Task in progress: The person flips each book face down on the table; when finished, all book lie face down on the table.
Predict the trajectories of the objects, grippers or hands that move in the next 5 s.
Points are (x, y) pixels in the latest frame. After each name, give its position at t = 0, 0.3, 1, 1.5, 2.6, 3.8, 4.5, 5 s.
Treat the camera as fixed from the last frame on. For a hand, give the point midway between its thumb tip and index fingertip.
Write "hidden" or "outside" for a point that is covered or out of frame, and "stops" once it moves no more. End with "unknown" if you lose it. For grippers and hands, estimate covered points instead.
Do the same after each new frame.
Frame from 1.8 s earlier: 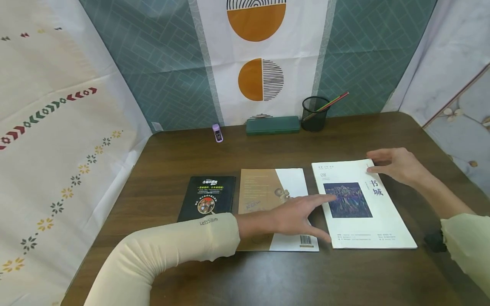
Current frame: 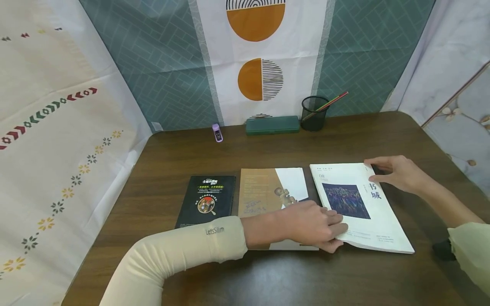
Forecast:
white and pale green magazine: (358, 205) (360, 204) (365, 195) (374, 181) (344, 138) (340, 165) (342, 178) (346, 185)
left hand: (338, 236) (341, 226) (335, 201) (325, 178) (294, 140) (293, 196) (322, 226) (338, 232)
right hand: (366, 171) (365, 174) (367, 177) (367, 178) (389, 149) (382, 127) (359, 129) (354, 138)

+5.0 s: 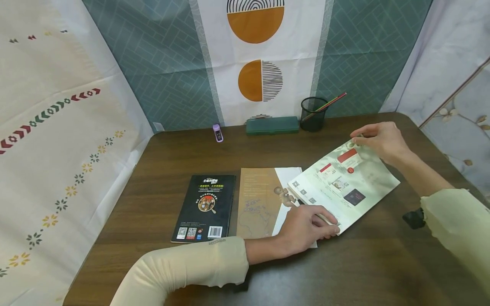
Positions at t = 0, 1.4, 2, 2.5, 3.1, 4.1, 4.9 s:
white and pale green magazine: (344, 184) (345, 192) (347, 192) (347, 192) (347, 192) (348, 194) (349, 197)
left hand: (336, 230) (341, 229) (307, 182) (306, 188) (307, 191) (308, 194) (312, 210)
right hand: (352, 138) (340, 145) (362, 161) (373, 180) (377, 179) (380, 182) (378, 176)

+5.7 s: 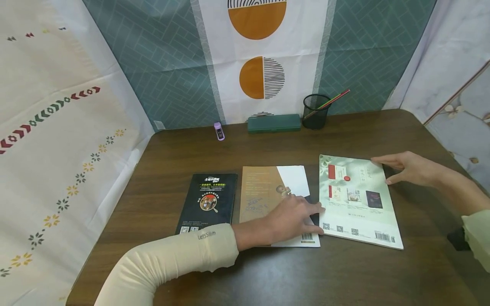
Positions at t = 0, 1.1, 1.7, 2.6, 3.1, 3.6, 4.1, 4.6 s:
left hand: (322, 224) (324, 237) (324, 239) (328, 232) (307, 211) (274, 195) (251, 196) (228, 199)
right hand: (377, 172) (371, 170) (369, 170) (364, 170) (351, 167) (339, 170) (331, 188) (328, 199)

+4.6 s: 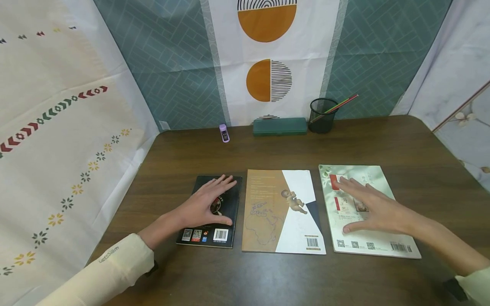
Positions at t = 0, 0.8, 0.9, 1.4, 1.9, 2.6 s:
left hand: (233, 202) (222, 205) (223, 206) (228, 207) (232, 208) (233, 207)

